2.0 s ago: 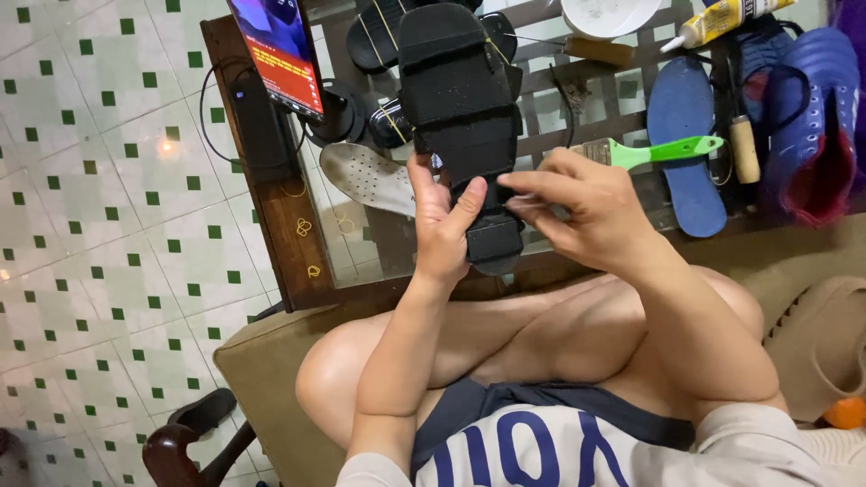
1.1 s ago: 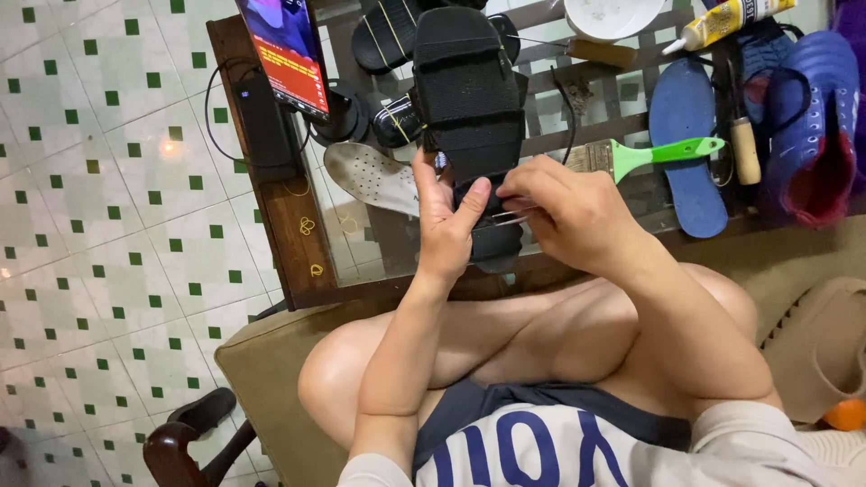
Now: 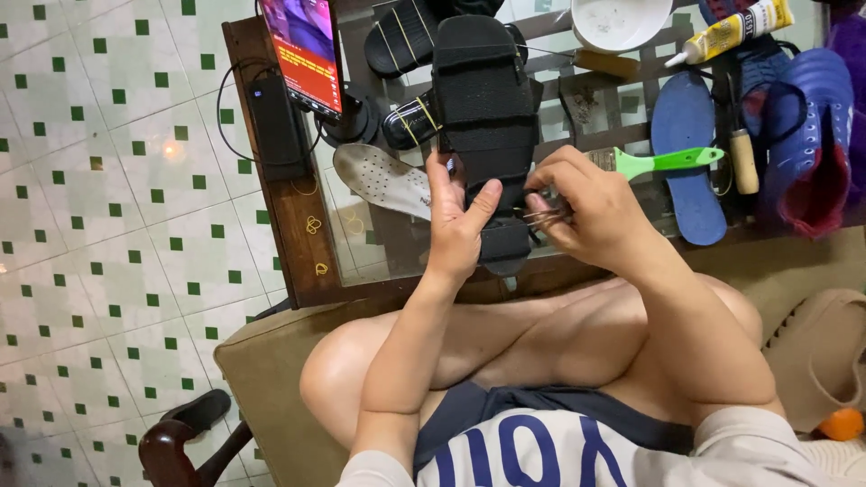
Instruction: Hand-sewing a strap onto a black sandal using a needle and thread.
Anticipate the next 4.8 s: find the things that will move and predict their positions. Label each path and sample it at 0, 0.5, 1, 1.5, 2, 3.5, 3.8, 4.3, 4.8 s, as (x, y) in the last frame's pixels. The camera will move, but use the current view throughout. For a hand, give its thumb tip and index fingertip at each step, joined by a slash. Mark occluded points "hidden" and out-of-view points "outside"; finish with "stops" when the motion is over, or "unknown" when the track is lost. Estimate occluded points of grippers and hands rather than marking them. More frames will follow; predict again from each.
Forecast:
black sandal: (486, 133) (493, 132) (501, 135) (494, 135) (502, 138) (495, 134) (509, 138) (535, 139) (572, 103)
metal tweezers: (545, 216) (555, 225) (548, 212) (561, 194) hidden hidden hidden hidden hidden
black cord strap: (574, 118) (574, 118) (561, 130) (550, 191) (556, 184) (547, 187) (568, 175) (601, 165) (630, 121)
left hand: (498, 179)/(462, 131) (500, 182)/(469, 133) (506, 183)/(471, 135) (499, 181)/(468, 132) (503, 180)/(472, 134) (500, 183)/(469, 134) (510, 191)/(486, 139) (543, 192)/(512, 137) (576, 157)/(538, 108)
right hand: (533, 194)/(531, 187) (538, 193)/(535, 182) (545, 179)/(540, 185) (531, 197)/(536, 194) (559, 153)/(562, 170) (529, 180)/(532, 182) (572, 148)/(578, 156) (592, 173)/(591, 160) (585, 168)/(580, 149)

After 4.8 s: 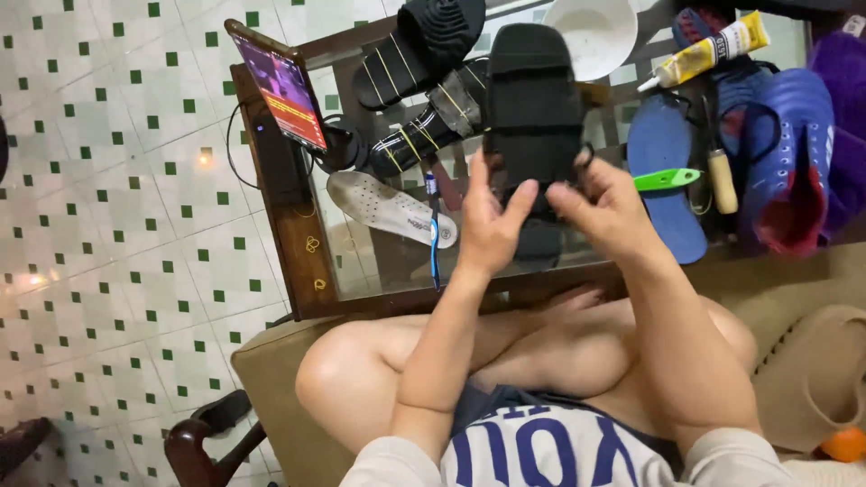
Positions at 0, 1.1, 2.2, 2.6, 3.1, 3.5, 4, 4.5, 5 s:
black sandal: (536, 135) (620, 101) (528, 140) (508, 142) (495, 143) (494, 147) (500, 152) (496, 154) (489, 153)
black cord strap: (586, 154) (678, 128) (583, 161) (566, 162) (562, 167) (563, 174) (567, 175) (579, 161) (566, 158)
smartphone: (277, 88) (298, 78) stops
left hand: (538, 185)/(505, 139) (368, 110)/(288, 101) (529, 196)/(476, 139) (520, 192)/(515, 169) (516, 192)/(501, 163) (517, 197)/(498, 167) (522, 199)/(504, 170) (519, 200)/(501, 170) (513, 200)/(496, 171)
right hand: (550, 195)/(547, 176) (624, 142)/(623, 125) (537, 186)/(539, 163) (545, 194)/(537, 184) (540, 202)/(544, 190) (536, 206)/(536, 206) (553, 186)/(554, 193) (536, 210)/(536, 190) (529, 209)/(530, 202)

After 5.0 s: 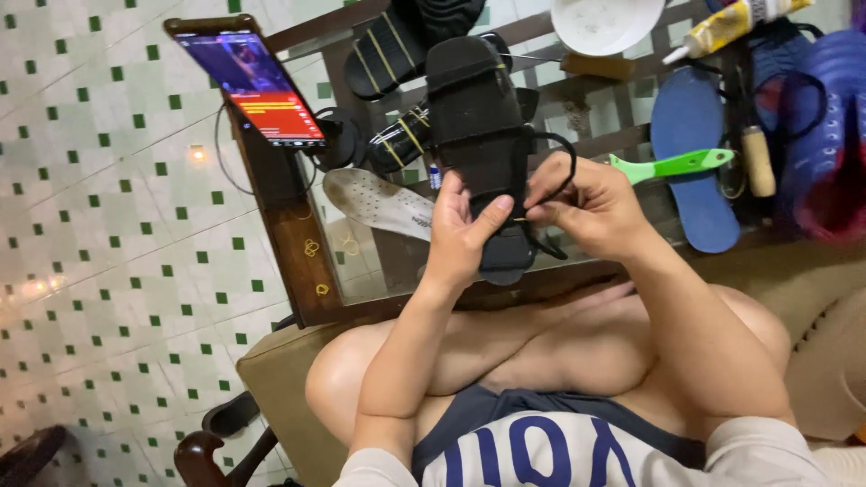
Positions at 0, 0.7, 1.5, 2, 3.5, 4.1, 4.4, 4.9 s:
metal tweezers: hidden hidden (543, 216) hidden (544, 212) (537, 214) (545, 208) (594, 167)
black cord strap: (567, 149) (576, 127) (583, 133) (598, 133) (557, 118) (570, 125) (555, 116) (575, 138)
left hand: (511, 199)/(490, 167) (494, 204)/(479, 165) (492, 198)/(481, 165) (522, 209)/(497, 164) (509, 206)/(482, 170) (508, 206)/(481, 169) (512, 206)/(486, 164) (510, 217)/(494, 170)
right hand: (529, 208)/(529, 201) (598, 183)/(586, 189) (552, 208)/(552, 213) (559, 193)/(571, 201) (549, 215)/(549, 205) (545, 214)/(551, 212) (554, 200)/(557, 204) (606, 172)/(601, 168)

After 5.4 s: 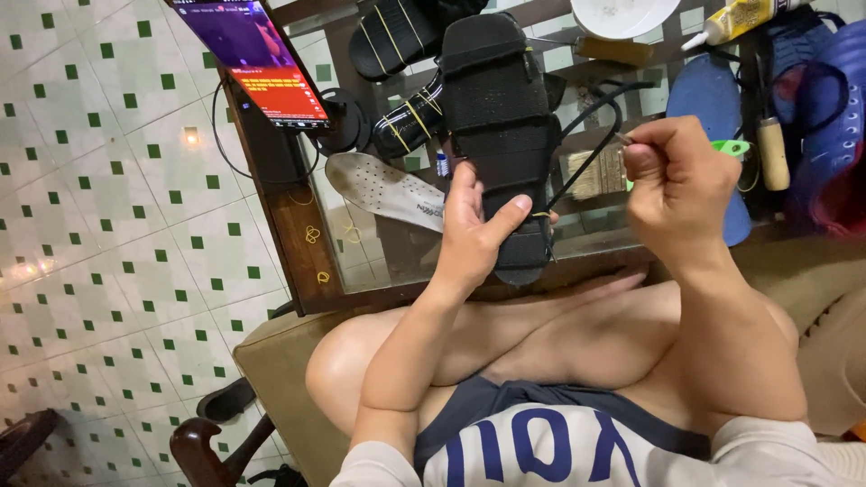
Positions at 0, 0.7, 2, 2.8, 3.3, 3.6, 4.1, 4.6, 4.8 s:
black sandal: (501, 137) (507, 138) (508, 139) (493, 139) (507, 139) (510, 139) (519, 131) (528, 123) (527, 123)
metal tweezers: (628, 139) (646, 124) (673, 111) (696, 131) hidden hidden hidden hidden hidden
black cord strap: (612, 114) (635, 96) (664, 103) (570, 126) (600, 105) stops
left hand: (524, 207)/(509, 162) (525, 209)/(510, 163) (523, 211)/(513, 164) (513, 208)/(500, 163) (515, 216)/(506, 159) (505, 220)/(505, 162) (506, 214)/(504, 163) (512, 203)/(512, 147) (505, 199)/(510, 145)
right hand: (642, 148)/(639, 143) (657, 130)/(654, 130) (697, 122)/(690, 120) (687, 137)/(693, 122) (570, 198)/(536, 187) (576, 223)/(539, 214) (549, 193)/(550, 198) (578, 184)/(559, 195) (574, 182)/(558, 193)

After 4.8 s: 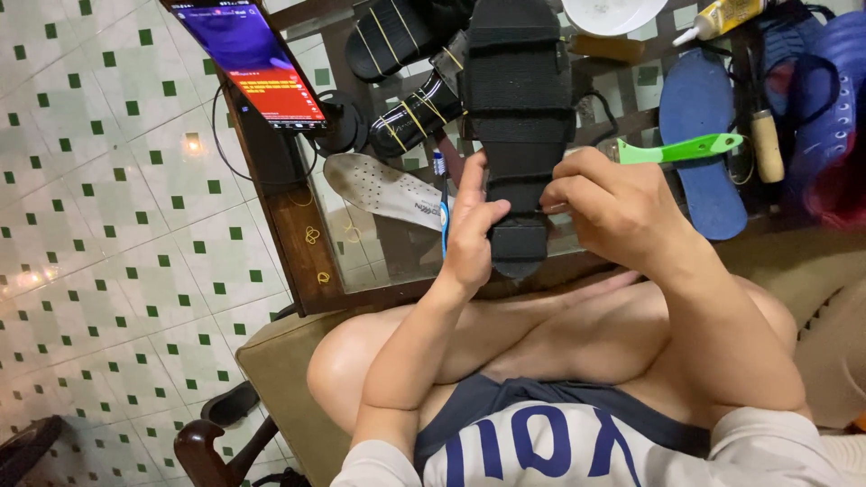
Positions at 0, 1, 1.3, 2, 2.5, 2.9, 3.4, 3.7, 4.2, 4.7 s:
black sandal: (518, 124) (518, 127) (511, 130) (493, 123) (484, 121) (477, 118) (462, 115) (457, 113) (451, 114) (472, 119)
metal tweezers: hidden (563, 207) (559, 208) (547, 205) hidden hidden hidden hidden (567, 160) (546, 194)
black cord strap: (599, 106) (599, 106) (599, 106) (599, 106) (599, 106) (599, 106) (554, 124) (550, 125) (549, 120) (561, 124)
left hand: (498, 201)/(502, 146) (536, 214)/(516, 148) (534, 214)/(514, 148) (505, 215)/(491, 147) (500, 213)/(489, 142) (496, 211)/(484, 140) (491, 193)/(469, 146) (494, 194)/(467, 141) (481, 194)/(457, 144) (491, 214)/(476, 143)
right hand: (566, 182)/(550, 194) (569, 170)/(564, 182) (560, 169)/(559, 182) (568, 206)/(563, 192) (635, 200)/(588, 161) (662, 100)/(654, 97) (548, 149)/(537, 156) (531, 157)/(527, 165) (584, 163)/(558, 155) (566, 207)/(562, 189)

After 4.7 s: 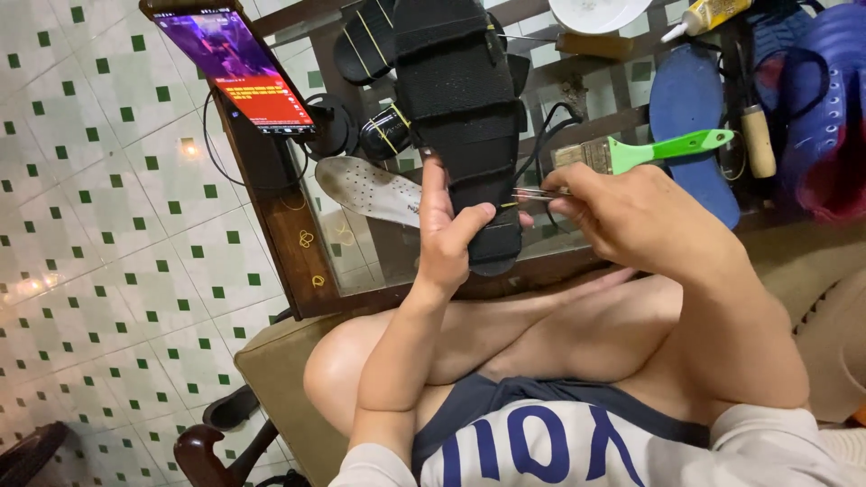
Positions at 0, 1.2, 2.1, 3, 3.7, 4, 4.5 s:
black sandal: (463, 119) (472, 122) (451, 129) (439, 131) (422, 130) (438, 129) (464, 137)
metal tweezers: (540, 193) (532, 199) (541, 217) (528, 216) (517, 208) (524, 228) (539, 266)
black cord strap: (549, 124) (548, 130) (562, 156) (550, 154) (546, 150) (549, 151) (566, 143)
left hand: (484, 215)/(468, 143) (495, 206)/(476, 147) (504, 214)/(479, 155) (488, 225)/(471, 164) (488, 212)/(459, 164) (508, 219)/(478, 170) (522, 219)/(492, 179)
right hand: (560, 207)/(555, 188) (552, 199)/(544, 196) (595, 215)/(588, 213) (584, 208)/(552, 187) (559, 203)/(536, 193) (569, 224)/(546, 213) (538, 217)/(525, 215)

